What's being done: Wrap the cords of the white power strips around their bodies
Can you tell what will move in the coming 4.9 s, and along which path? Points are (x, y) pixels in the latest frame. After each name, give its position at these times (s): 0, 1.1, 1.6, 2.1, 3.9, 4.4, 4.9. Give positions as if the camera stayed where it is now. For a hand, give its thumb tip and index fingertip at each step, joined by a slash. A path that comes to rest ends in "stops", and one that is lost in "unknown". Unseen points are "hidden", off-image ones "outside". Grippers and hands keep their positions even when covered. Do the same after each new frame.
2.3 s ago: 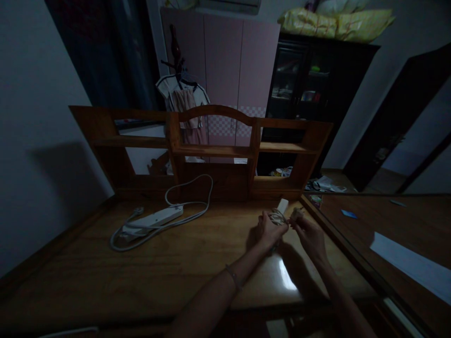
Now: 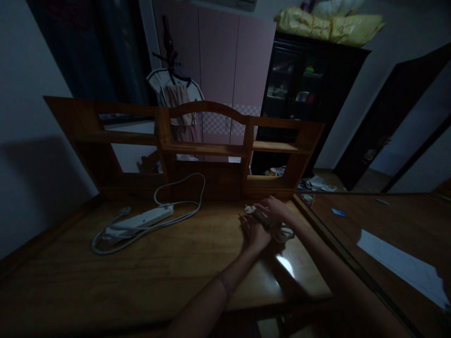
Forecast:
white power strip with blue sockets: (141, 222) (141, 222) (141, 222) (141, 222) hidden (163, 204) (158, 212)
left hand: (279, 227)/(253, 211) (278, 220)/(270, 207) (270, 210)/(266, 202) (262, 205)/(260, 200) unknown

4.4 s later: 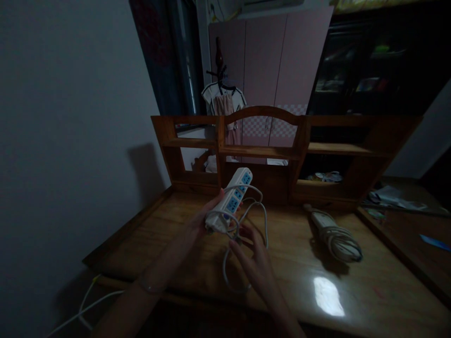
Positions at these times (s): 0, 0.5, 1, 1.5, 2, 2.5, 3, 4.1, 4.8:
white power strip with blue sockets: (231, 199) (230, 205) (218, 186) (209, 168) (193, 156) (136, 101) (194, 160) (249, 267) (206, 192)
right hand: (234, 243)/(240, 225) (265, 229)/(262, 224) (296, 218)/(293, 215) (269, 215)/(266, 200) (258, 237)/(252, 230) (300, 234)/(300, 239) (198, 264)/(202, 219) (246, 202)/(242, 202) (235, 231)/(231, 229)

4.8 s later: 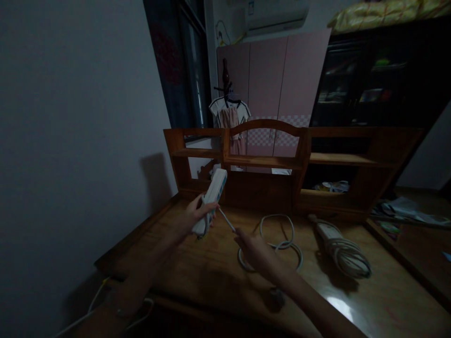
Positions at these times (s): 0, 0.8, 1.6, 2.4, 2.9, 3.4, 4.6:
white power strip with blue sockets: (211, 200) (239, 238) (242, 233) (276, 286) (279, 298) (225, 233) (244, 248)
right hand: (238, 238)/(234, 236) (244, 268)/(244, 271) (258, 266)/(254, 266) (246, 258)/(253, 253) (276, 242)/(273, 247) (263, 270)/(258, 271) (264, 262)/(262, 250)

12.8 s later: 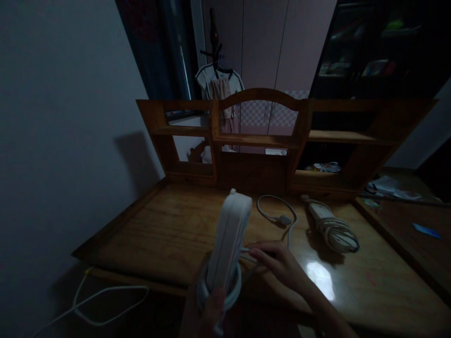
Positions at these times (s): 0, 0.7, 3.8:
white power strip with blue sockets: (228, 251) (225, 234) (274, 279)
right hand: (253, 251)/(249, 260) (249, 269)/(240, 266) (259, 254)/(256, 259)

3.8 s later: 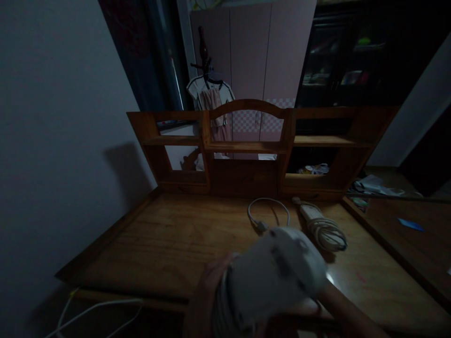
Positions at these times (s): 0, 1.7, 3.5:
white power strip with blue sockets: (264, 282) (243, 282) (107, 244)
left hand: (241, 298)/(227, 253) (233, 289)/(216, 239) (139, 249)/(102, 244)
right hand: (250, 258)/(248, 263) (263, 262)/(268, 265) (300, 189)/(300, 187)

